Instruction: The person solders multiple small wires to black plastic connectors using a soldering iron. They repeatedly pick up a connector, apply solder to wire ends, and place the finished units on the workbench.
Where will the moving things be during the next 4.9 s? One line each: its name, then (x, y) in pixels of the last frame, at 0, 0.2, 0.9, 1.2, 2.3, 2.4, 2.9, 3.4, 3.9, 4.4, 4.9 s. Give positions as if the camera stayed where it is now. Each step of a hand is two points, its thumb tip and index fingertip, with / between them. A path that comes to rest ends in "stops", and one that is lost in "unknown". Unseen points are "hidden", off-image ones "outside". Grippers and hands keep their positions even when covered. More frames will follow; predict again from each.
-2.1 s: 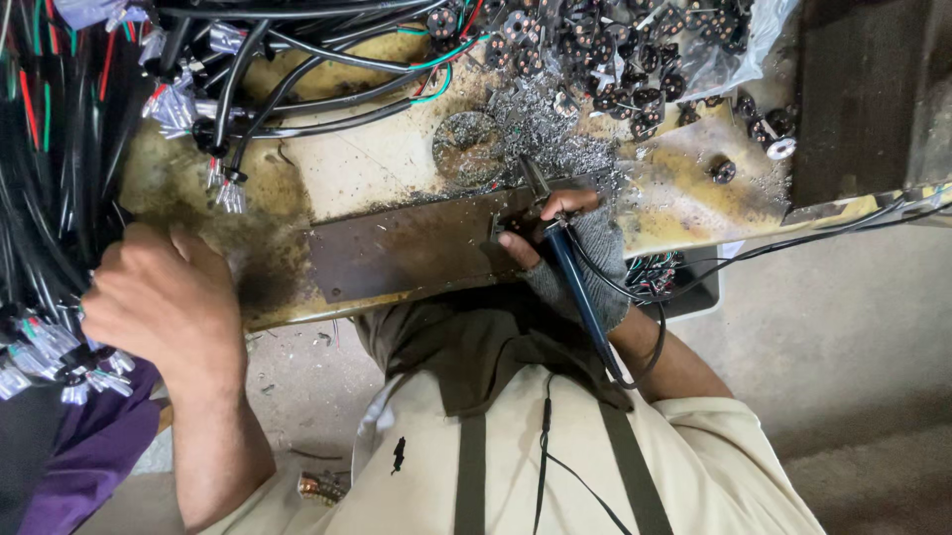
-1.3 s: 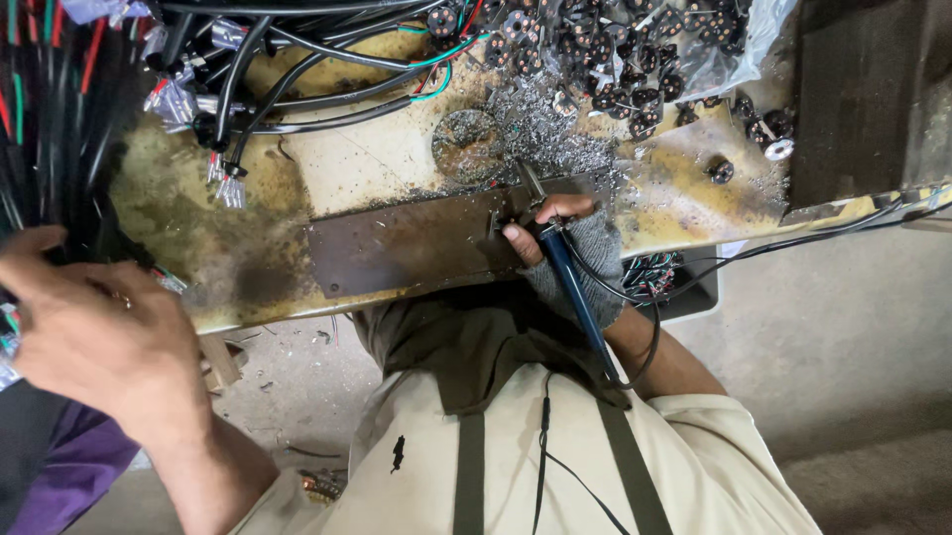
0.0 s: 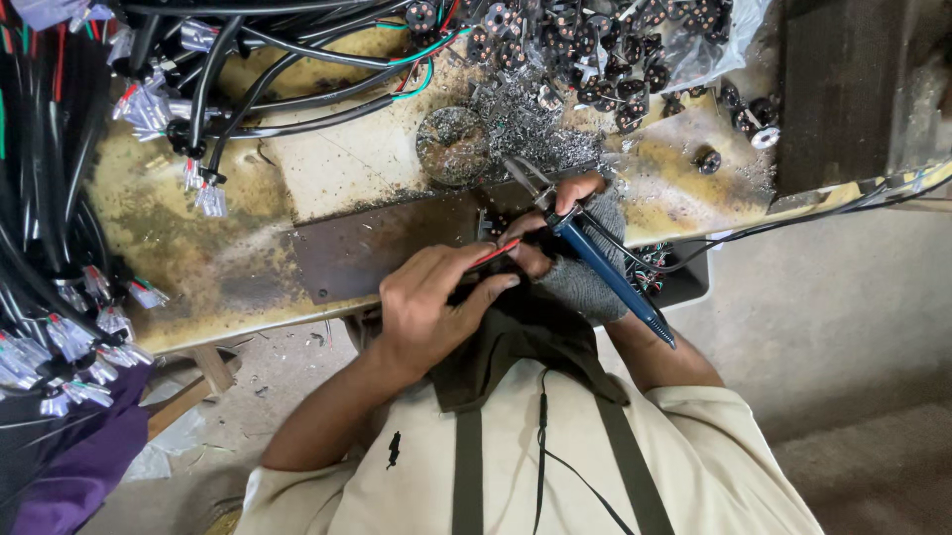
blue-handled soldering iron: (591, 256) (575, 265) (576, 262) (573, 269) (548, 277) (543, 280) (609, 302) (609, 305) (590, 323) (603, 321) (585, 332)
black cable with red and green wires: (458, 273) (449, 263) (444, 266) (433, 259) (419, 195) (426, 228) (448, 273) (446, 271) (451, 271) stops
round black plastic connector: (492, 224) (492, 224) (492, 224) (492, 224) (492, 239) (487, 245) (487, 254) stops
left hand: (492, 270)/(479, 259) (464, 247)/(458, 244) (466, 244)/(455, 240) (458, 234)/(454, 234) (447, 191)/(430, 194) (458, 218)/(442, 222) (481, 254)/(469, 255) stops
right hand: (508, 253)/(543, 220) (498, 260)/(532, 229) (497, 249)/(544, 215) (494, 251)/(529, 231) (500, 260)/(519, 247) (497, 261)/(514, 246) (558, 270)/(575, 253) (565, 271)/(584, 261) (557, 283)/(567, 279) (559, 285)/(575, 277) (553, 287)/(560, 284)

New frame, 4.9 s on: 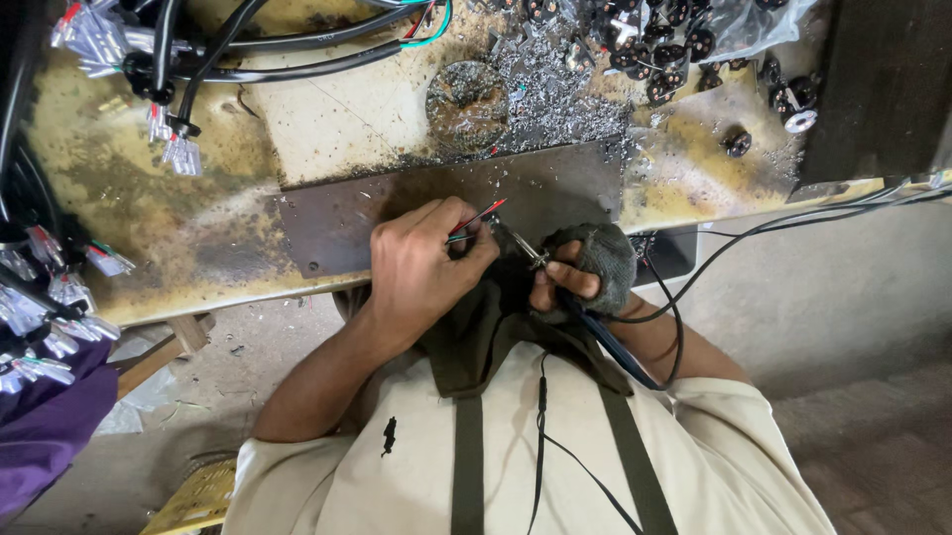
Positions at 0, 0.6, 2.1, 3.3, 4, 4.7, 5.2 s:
blue-handled soldering iron: (579, 309) (607, 253) (585, 240) (537, 270) (546, 269) (581, 299) (577, 304)
black cable with red and green wires: (451, 239) (446, 235) (412, 202) (437, 262) (447, 238) (450, 237) (456, 236)
round black plastic connector: (488, 227) (484, 220) (455, 188) (469, 220) (474, 221) stops
left hand: (485, 228)/(468, 227) (479, 225)/(460, 227) (442, 171)/(435, 180) (474, 240)/(475, 239) (460, 230)/(451, 221) (475, 233)/(454, 227) (473, 234)/(455, 225)
right hand: (548, 261)/(557, 260) (528, 229)/(555, 212) (501, 211)/(554, 185) (483, 254)/(509, 238) (496, 249)/(518, 222) (548, 260)/(567, 254) (547, 262)/(562, 257)

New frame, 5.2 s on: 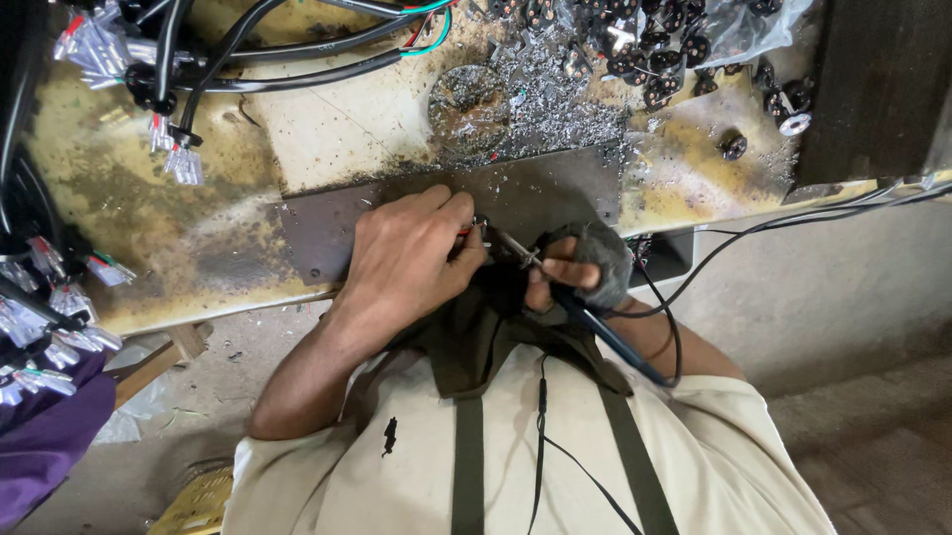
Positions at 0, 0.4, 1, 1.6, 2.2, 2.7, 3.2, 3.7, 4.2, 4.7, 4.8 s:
blue-handled soldering iron: (576, 306) (604, 282) (567, 308) (588, 295) (552, 301) (657, 137) (581, 250) (587, 237) (635, 195) (569, 210) (591, 214)
left hand: (472, 238)/(454, 229) (473, 237)/(457, 228) (472, 237)/(456, 228) (469, 232)/(453, 228) (470, 230)/(453, 226) (475, 227)/(453, 225) (479, 224)/(458, 219) (475, 219)/(453, 219) (473, 222)/(451, 224) (472, 226)/(449, 229) (480, 221)/(459, 224)
right hand: (545, 264)/(560, 260) (556, 255)/(577, 241) (538, 270)/(554, 276) (554, 254)/(559, 260) (522, 260)/(547, 259) (632, 84)/(672, 68) (543, 211)/(570, 223) (583, 198)/(568, 171) (563, 179)/(610, 131) (511, 163)/(554, 157) (525, 160)/(581, 146)

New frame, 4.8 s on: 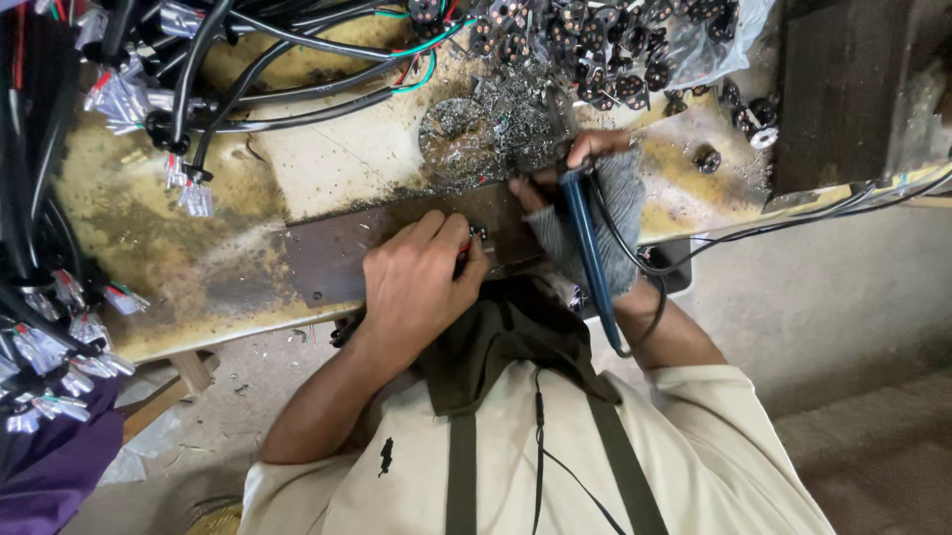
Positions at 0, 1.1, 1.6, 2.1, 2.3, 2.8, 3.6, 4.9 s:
blue-handled soldering iron: (582, 230) (552, 261) (552, 260) (559, 262) (608, 255) (582, 258) (584, 248) (551, 279)
black cable with red and green wires: (458, 262) (348, 244) hidden hidden hidden hidden hidden hidden
black cable with red and green wires: hidden hidden hidden hidden (446, 268) (452, 293) (448, 283) (419, 205)
round black plastic connector: (478, 235) (442, 215) hidden hidden hidden hidden hidden hidden
round black plastic connector: hidden (512, 218) (495, 222) (494, 217) (492, 219) (492, 219) (492, 219) (492, 235)
left hand: (475, 242)/(455, 246) (374, 245)/(366, 228) (6, 258)/outside unknown
right hand: (516, 183)/(567, 167) (488, 228)/(534, 203) (484, 231)/(533, 204) (493, 230)/(534, 210) (543, 228)/(574, 208) (504, 240)/(550, 208) (503, 252)/(545, 200) (518, 232)/(524, 249)

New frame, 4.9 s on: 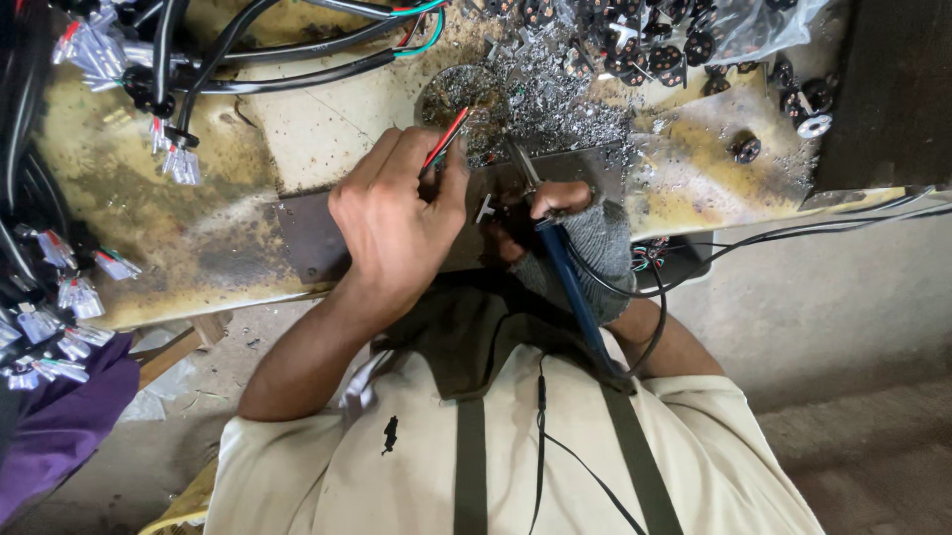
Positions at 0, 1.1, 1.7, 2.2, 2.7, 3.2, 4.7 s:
blue-handled soldering iron: (562, 262) (607, 298) (613, 296) (595, 297) (611, 295) (616, 288) (607, 238)
black cable with red and green wires: (427, 178) (464, 242) (467, 241) (465, 234) (468, 236) (473, 232) (464, 256)
left hand: (456, 147)/(440, 151) (495, 220)/(480, 217) (497, 222)/(481, 218) (495, 219)/(479, 216) (500, 221)/(484, 217) (501, 216)/(485, 212) (497, 231)/(491, 225)
right hand: (532, 210)/(537, 228) (559, 252)/(582, 250) (565, 249)/(582, 247) (558, 257)/(577, 252) (564, 257)/(582, 253) (571, 247)/(589, 244) (513, 216)/(566, 181)

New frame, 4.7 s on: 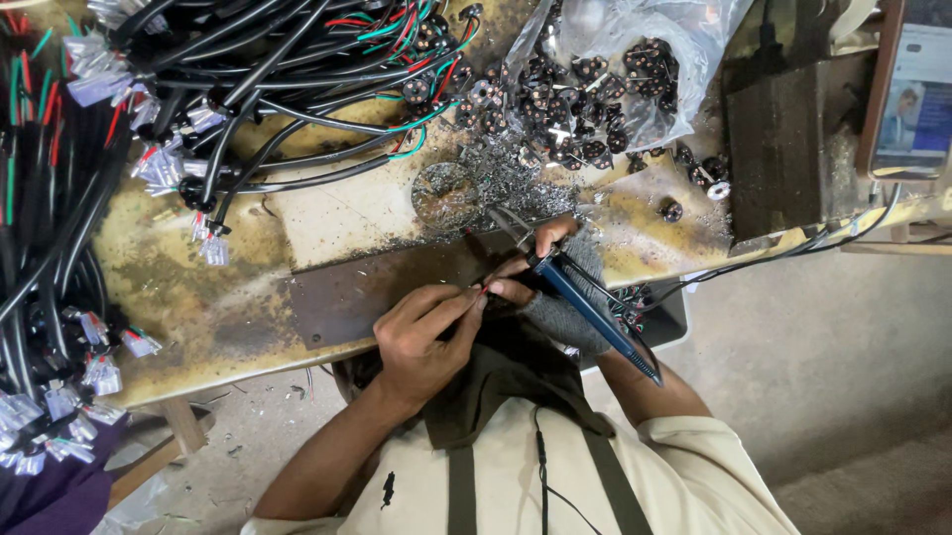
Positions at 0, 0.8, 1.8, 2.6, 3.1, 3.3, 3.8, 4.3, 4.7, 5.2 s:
blue-handled soldering iron: (577, 297) (564, 300) (528, 312) (533, 314) (533, 330) (566, 337) (564, 350) (558, 367) (577, 350) (581, 353)
black cable with red and green wires: (451, 321) (407, 303) (442, 321) (426, 307) (429, 314) (436, 319) stops
round black plastic connector: hidden (444, 275) hidden hidden hidden (463, 292) stops
left hand: (478, 298)/(472, 292) (438, 270)/(429, 281) (460, 288)/(455, 295) (452, 294)/(443, 292) (456, 295)/(441, 298) (459, 294)/(445, 302) (461, 296)/(446, 306) stops
right hand: (493, 285)/(535, 251) (486, 286)/(529, 255) (473, 302)/(497, 277) (478, 308)/(497, 279) (485, 308)/(508, 268) (504, 310)/(522, 295) (517, 322)/(531, 311) (516, 328)/(529, 320) (522, 328)/(539, 317) (523, 329)/(544, 318)

